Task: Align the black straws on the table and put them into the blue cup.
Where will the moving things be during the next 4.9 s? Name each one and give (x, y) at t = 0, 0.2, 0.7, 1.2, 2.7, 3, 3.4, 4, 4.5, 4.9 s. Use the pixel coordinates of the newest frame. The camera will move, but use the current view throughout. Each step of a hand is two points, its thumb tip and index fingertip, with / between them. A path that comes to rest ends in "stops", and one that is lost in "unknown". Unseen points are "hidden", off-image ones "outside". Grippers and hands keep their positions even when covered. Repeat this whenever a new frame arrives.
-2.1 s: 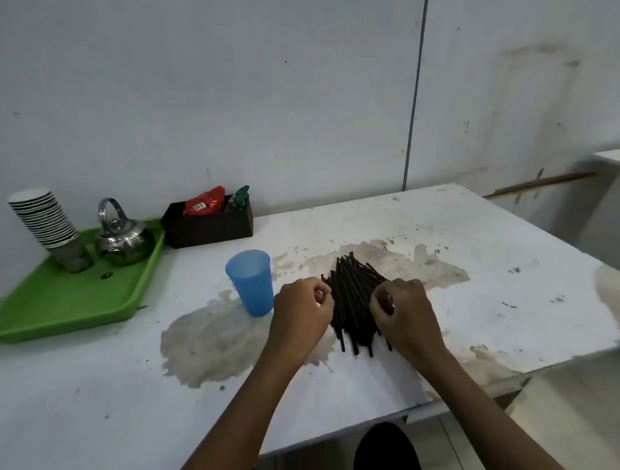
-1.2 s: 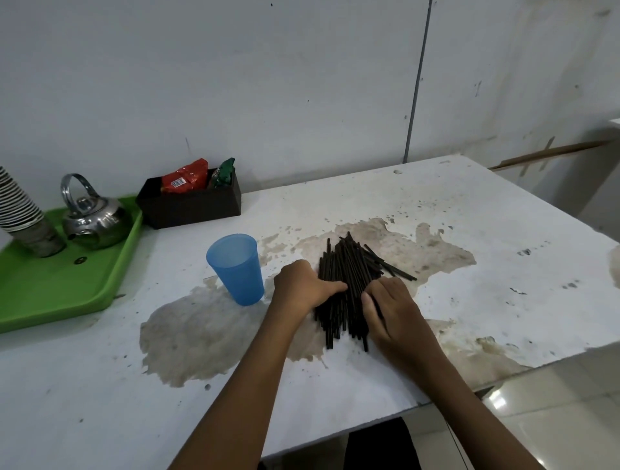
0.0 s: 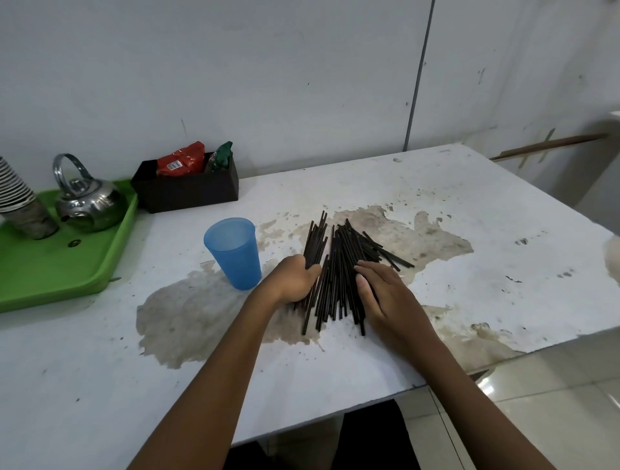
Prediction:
bundle of black straws: (311, 259) (304, 254) (277, 266) (262, 273) (281, 286) (283, 283) (281, 295) (281, 295) (234, 268) (180, 215)
left hand: (318, 263)/(308, 278) (311, 263)/(309, 274) (287, 269)/(298, 265) (275, 274)/(285, 272) (297, 282)/(304, 286) (296, 281)/(304, 287) (295, 277)/(300, 292) (293, 276)/(299, 290) (257, 251)/(261, 247) (200, 192)/(206, 199)
right hand: (361, 279)/(354, 267) (368, 274)/(356, 263) (322, 230)/(299, 229) (262, 338)/(284, 301) (289, 243)/(266, 235) (290, 232)/(262, 222) (276, 247)/(258, 249) (278, 239)/(262, 257) (272, 282)/(280, 248) (220, 283)/(248, 256)

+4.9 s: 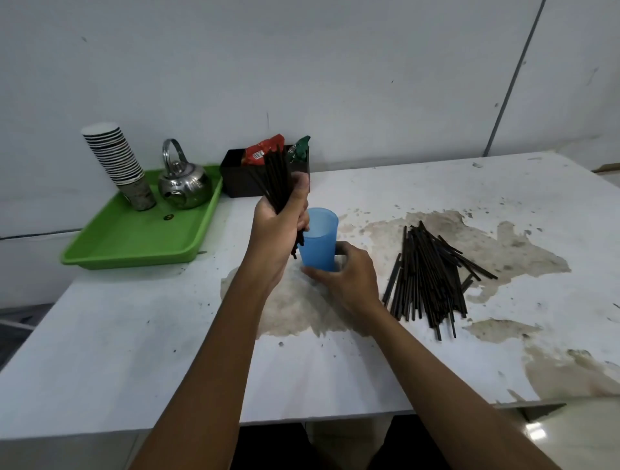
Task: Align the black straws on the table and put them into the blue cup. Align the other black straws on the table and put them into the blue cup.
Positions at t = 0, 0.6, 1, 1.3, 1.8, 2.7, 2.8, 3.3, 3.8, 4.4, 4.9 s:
bundle of black straws: (284, 199) (287, 179) (296, 204) (303, 214) (315, 225) stops
bundle of black straws: hidden hidden hidden hidden hidden hidden hidden (416, 280) (414, 276) (387, 266) (362, 221)
left hand: (304, 178)/(308, 186) (293, 156)/(301, 176) (306, 184)/(322, 191) (314, 200)/(321, 200) (307, 200)/(290, 180) (417, 249)/(406, 243) (432, 248)/(403, 251) (450, 277)/(414, 267) (438, 272)/(405, 268) (405, 260)/(401, 267) (367, 222)/(378, 221)
right hand: (300, 267)/(324, 246) (303, 268)/(327, 243) (303, 267)/(326, 244) (303, 266)/(325, 244) (301, 265)/(321, 244) (461, 279)/(451, 267) (471, 278)/(457, 263) (482, 278)/(467, 262) (478, 284)/(454, 262) (470, 282)/(449, 262) (432, 277)/(416, 258)

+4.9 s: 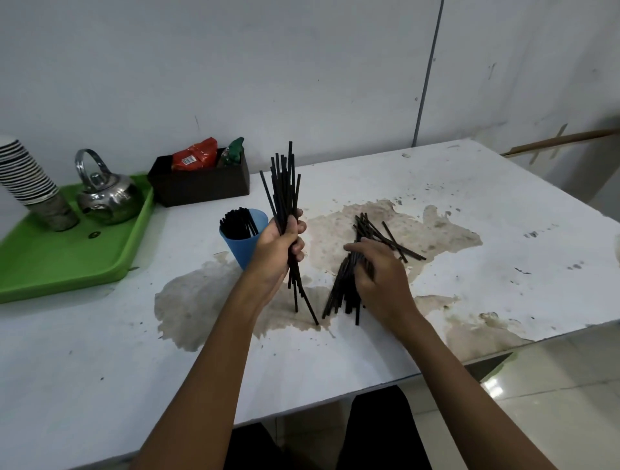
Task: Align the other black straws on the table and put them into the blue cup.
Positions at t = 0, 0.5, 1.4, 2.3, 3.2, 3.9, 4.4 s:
bundle of black straws: (289, 218) (267, 200) (273, 234) (281, 246) (281, 250) (289, 245) (285, 245)
single black straw: (308, 304) (282, 314) (273, 340) stops
left hand: (294, 218)/(304, 216) (273, 202)/(283, 200) (283, 235)/(292, 230) (292, 256)/(304, 256) (291, 252)/(303, 252) (293, 254)/(301, 260) (294, 261)/(298, 254)
right hand: (361, 264)/(346, 248) (286, 313)/(294, 299) (307, 220)/(294, 220) (295, 171)/(285, 148) (290, 182)/(284, 192) (282, 236)/(286, 231) (279, 236)/(280, 235)

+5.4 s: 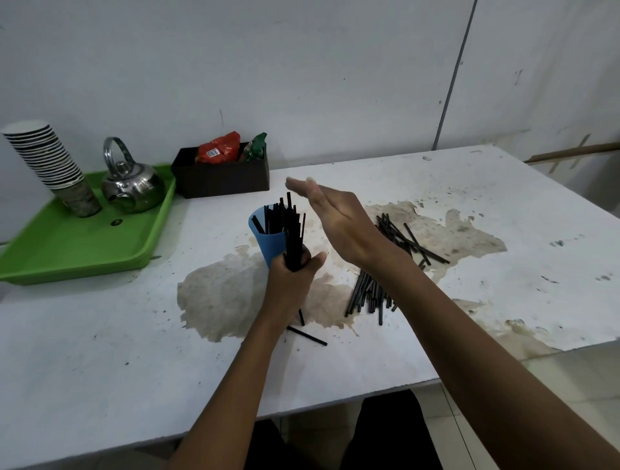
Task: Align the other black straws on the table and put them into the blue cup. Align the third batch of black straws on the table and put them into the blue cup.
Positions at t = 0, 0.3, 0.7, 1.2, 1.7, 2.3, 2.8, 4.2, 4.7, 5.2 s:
bundle of black straws: (294, 250) (289, 257) (293, 264) (294, 266) (229, 261) (219, 274) (202, 268) (252, 217) (271, 220) (271, 220)
single black straw: (305, 335) (305, 335) (305, 335) (305, 335) (305, 335) (273, 313) (285, 190) hidden hidden hidden
left hand: (322, 253)/(303, 267) (319, 253)/(302, 267) (320, 258)/(308, 267) (317, 258)/(311, 269) (263, 244)/(242, 262) (240, 259)/(244, 255) (211, 242)/(228, 239) (279, 196)/(254, 187) (255, 198)/(263, 185) (289, 201)/(294, 196)
right hand: (309, 184)/(288, 191) (296, 202)/(277, 214) (296, 211)/(277, 208) (288, 248)/(285, 230) (281, 307)/(290, 302) (280, 309)/(279, 314) (291, 188)/(289, 188) (283, 225)/(294, 204) (284, 224)/(293, 204) (331, 232)/(332, 212)

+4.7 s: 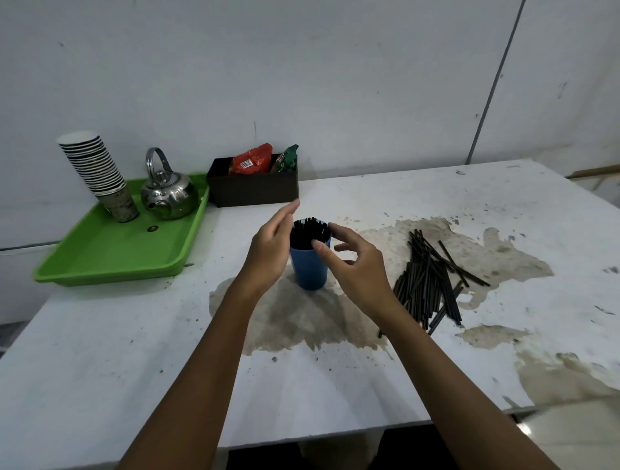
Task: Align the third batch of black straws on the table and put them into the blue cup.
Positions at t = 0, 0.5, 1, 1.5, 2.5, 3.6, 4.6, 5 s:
bundle of black straws: hidden hidden (423, 288) (417, 291) (394, 288) (368, 289) (361, 262) (362, 251)
left hand: (291, 212)/(298, 199) (328, 217)/(333, 212) (438, 295)/(410, 269) (434, 294)/(406, 290) (400, 288)/(388, 287) (383, 288)/(389, 291) (370, 261)/(380, 256) (370, 250)/(379, 247)
right hand: (321, 240)/(329, 219) (368, 250)/(369, 229) (463, 283)/(458, 270) (455, 288)/(450, 276) (450, 287)/(441, 275) (419, 257)/(413, 239) (416, 230)/(404, 230) (409, 218)/(389, 216)

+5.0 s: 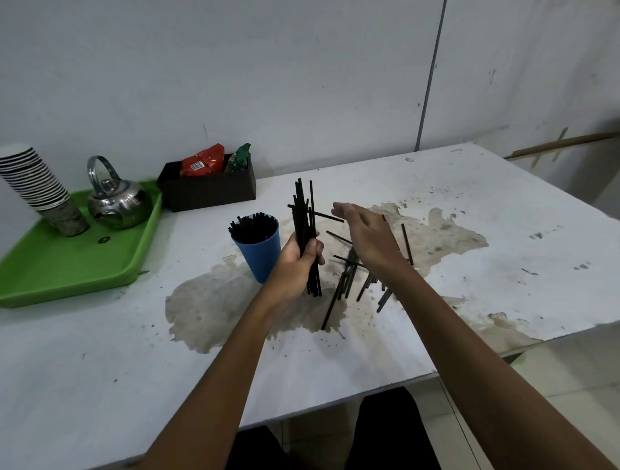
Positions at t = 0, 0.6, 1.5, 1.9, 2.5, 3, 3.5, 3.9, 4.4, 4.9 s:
bundle of black straws: (307, 239) (312, 244) (313, 254) (310, 254) (302, 267) (303, 271) (302, 271) (295, 268) (212, 203) (232, 202)
left hand: (315, 237)/(323, 234) (321, 245)/(329, 238) (320, 257)/(328, 258) (327, 258)/(325, 263) (318, 256)/(323, 249) (323, 257)/(321, 255) (320, 256)/(324, 255) (311, 251)/(319, 246) (217, 174)/(240, 176) (240, 178)/(264, 178)
right hand: (347, 203)/(331, 204) (333, 220)/(325, 221) (337, 189)/(309, 198) (310, 202)/(290, 218) (296, 216)/(285, 217) (293, 235)/(303, 219) (298, 232)/(303, 216) (301, 217)/(301, 211) (259, 273)/(287, 239) (259, 267)/(279, 250)

